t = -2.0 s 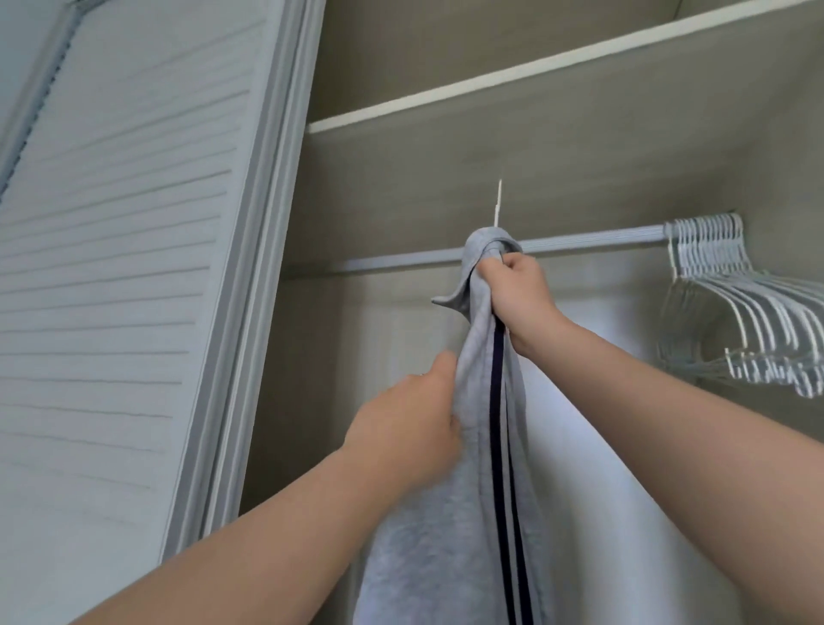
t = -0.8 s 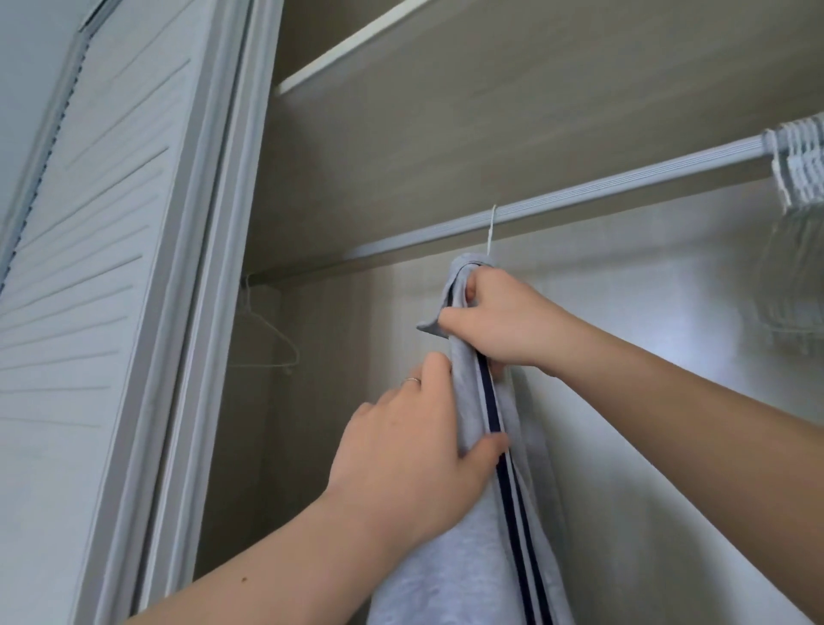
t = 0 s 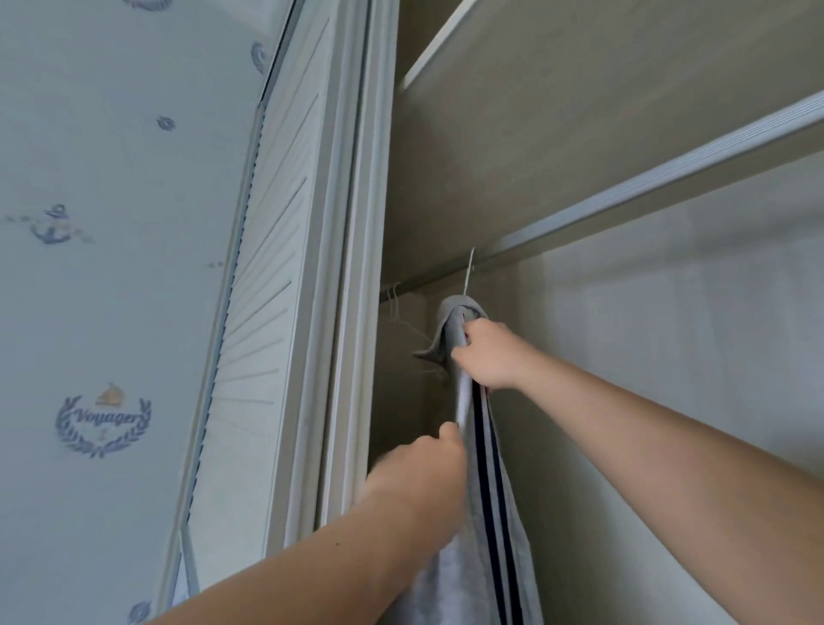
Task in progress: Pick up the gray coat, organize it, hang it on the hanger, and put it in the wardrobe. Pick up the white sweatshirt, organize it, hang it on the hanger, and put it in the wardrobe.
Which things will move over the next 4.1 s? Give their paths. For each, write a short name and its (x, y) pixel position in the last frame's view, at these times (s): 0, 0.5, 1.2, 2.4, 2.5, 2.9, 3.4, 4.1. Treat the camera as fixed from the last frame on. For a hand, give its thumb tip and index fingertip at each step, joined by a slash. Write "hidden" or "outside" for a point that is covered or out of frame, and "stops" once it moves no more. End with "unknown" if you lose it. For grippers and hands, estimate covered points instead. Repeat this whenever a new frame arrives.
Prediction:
gray coat with navy stripes: (479, 490) (412, 544) outside hidden hidden hidden hidden hidden
white wire hanger: (466, 289) (417, 308) (407, 315) hidden hidden hidden hidden hidden
left hand: (427, 485)/(445, 450) (398, 459)/(396, 443) (440, 523)/(439, 464) unknown
right hand: (458, 348)/(468, 360) (409, 349)/(411, 341) (456, 417)/(466, 370) unknown

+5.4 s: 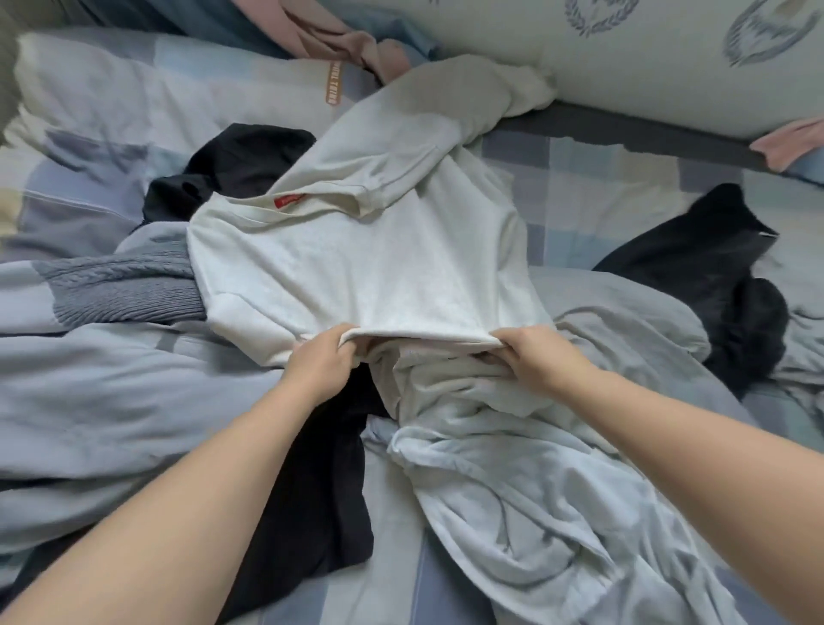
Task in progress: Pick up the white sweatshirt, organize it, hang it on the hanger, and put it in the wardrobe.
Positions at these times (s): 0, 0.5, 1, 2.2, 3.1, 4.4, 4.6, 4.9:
left hand: (347, 341)/(362, 338) (419, 455)/(477, 443) unknown
right hand: (496, 342)/(491, 348) outside unknown

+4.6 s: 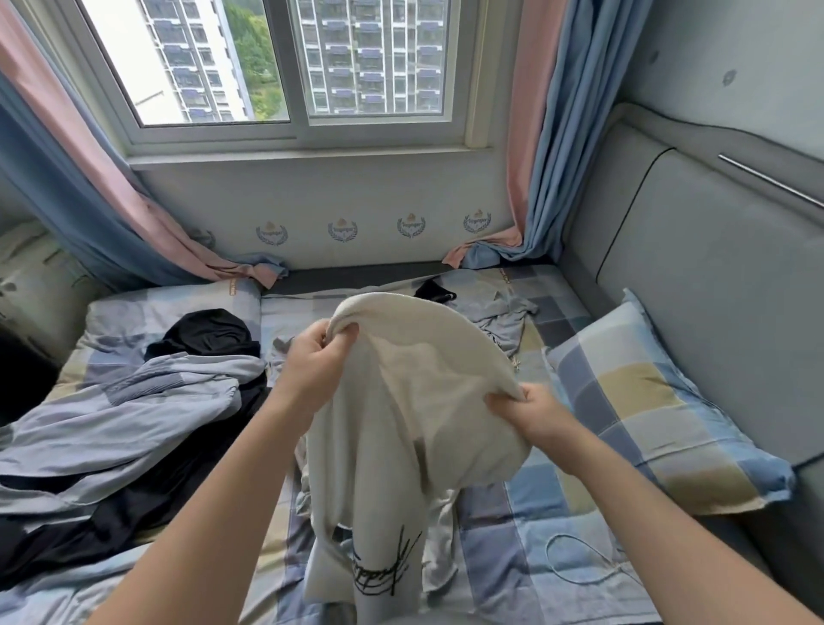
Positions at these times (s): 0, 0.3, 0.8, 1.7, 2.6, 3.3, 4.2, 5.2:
white sweatshirt: (399, 432) (413, 483) (438, 471) (378, 487) (465, 487) (441, 445) (392, 501) (431, 462)
left hand: (353, 322)/(357, 342) (431, 402)/(422, 409) (441, 435)/(431, 440) (376, 306)/(390, 337) (449, 464)/(443, 450) (414, 424)/(410, 447) (370, 382)/(371, 409) (360, 412)/(363, 429)
right hand: (484, 398)/(479, 407) (459, 356)/(452, 377) (470, 324)/(443, 307) (399, 455)/(403, 422) (473, 368)/(472, 397) (502, 318)/(482, 331) (427, 396)/(430, 416) (539, 318)/(520, 329)

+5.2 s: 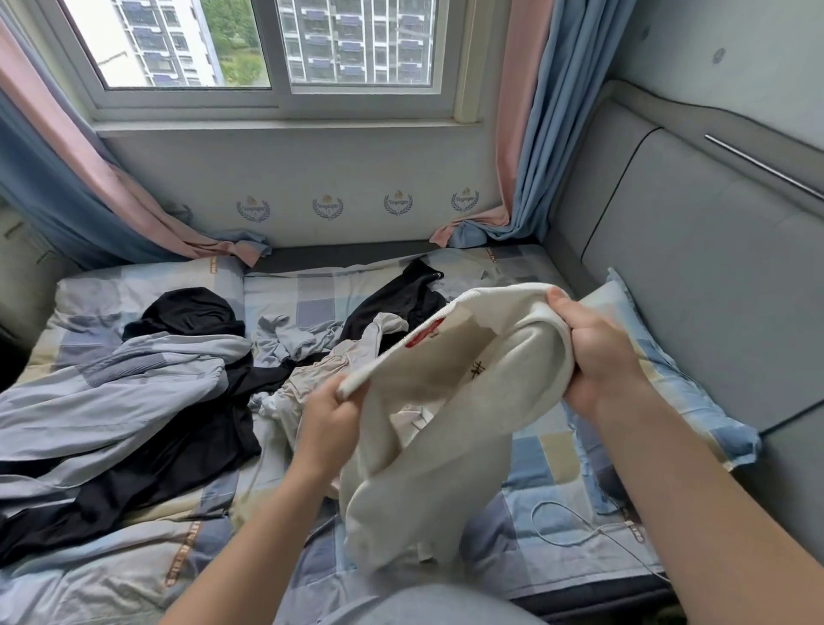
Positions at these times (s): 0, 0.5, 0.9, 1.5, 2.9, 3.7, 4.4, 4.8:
white sweatshirt: (438, 432) (364, 462) (342, 489) (409, 468) outside hidden hidden hidden
left hand: (364, 386)/(367, 402) (352, 323)/(332, 372) (380, 329)/(357, 375) (348, 343)/(312, 382) (344, 548)/(357, 545) unknown
right hand: (546, 289)/(525, 301) (479, 376)/(479, 369) (382, 413)/(376, 413) (530, 385)/(512, 381) outside unknown

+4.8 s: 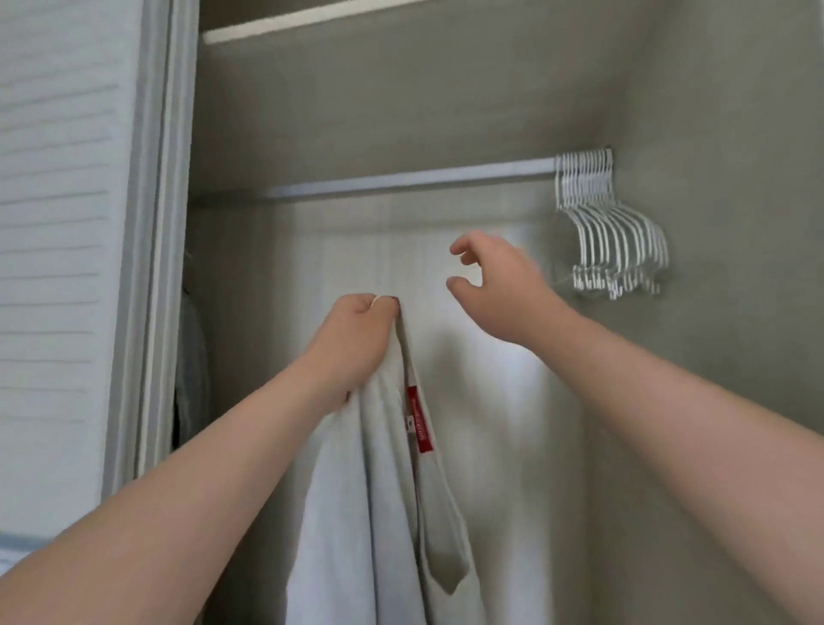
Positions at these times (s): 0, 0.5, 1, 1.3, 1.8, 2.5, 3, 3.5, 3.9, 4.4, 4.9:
white sweatshirt: (380, 496) (374, 396) (364, 405) (367, 410) (387, 478) hidden hidden hidden hidden hidden hidden
white wire hanger: hidden hidden (545, 227) (536, 191) (521, 168) hidden hidden hidden hidden hidden hidden
left hand: (391, 300)/(377, 320) (389, 244)/(395, 267) (381, 262)/(385, 275) (387, 251)/(394, 262) (384, 163)/(389, 179) unknown
right hand: (451, 275)/(451, 250) (567, 222)/(562, 201) (607, 212)/(605, 200) (607, 180)/(606, 167) (588, 199)/(606, 191) unknown

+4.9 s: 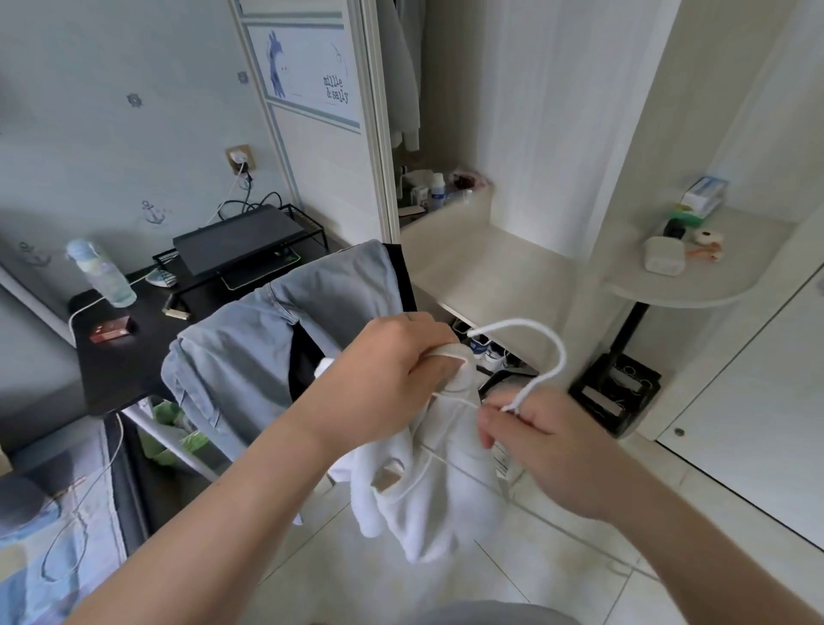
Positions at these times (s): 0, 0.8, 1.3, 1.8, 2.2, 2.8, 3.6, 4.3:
white sweatshirt: (412, 470) (397, 472) (396, 483) (386, 448) (388, 455) (393, 453) (375, 462) (381, 459)
white wire hanger: (496, 445) (522, 417) (488, 419) (448, 354) (438, 312) (436, 317) (398, 355) (371, 343)
left hand: (442, 356)/(436, 382) (407, 348)/(397, 360) (450, 363)/(424, 383) (408, 343)/(388, 352) (406, 338)/(381, 349) (410, 349)/(379, 349) (353, 369)/(341, 363) (321, 358)/(325, 360)
right hand: (477, 415)/(495, 449) (531, 363)/(530, 404) (483, 388)/(492, 429) (530, 366)/(522, 354) (451, 438)/(446, 408) (437, 420)/(437, 398) (506, 394)/(509, 405) (537, 359)/(530, 361)

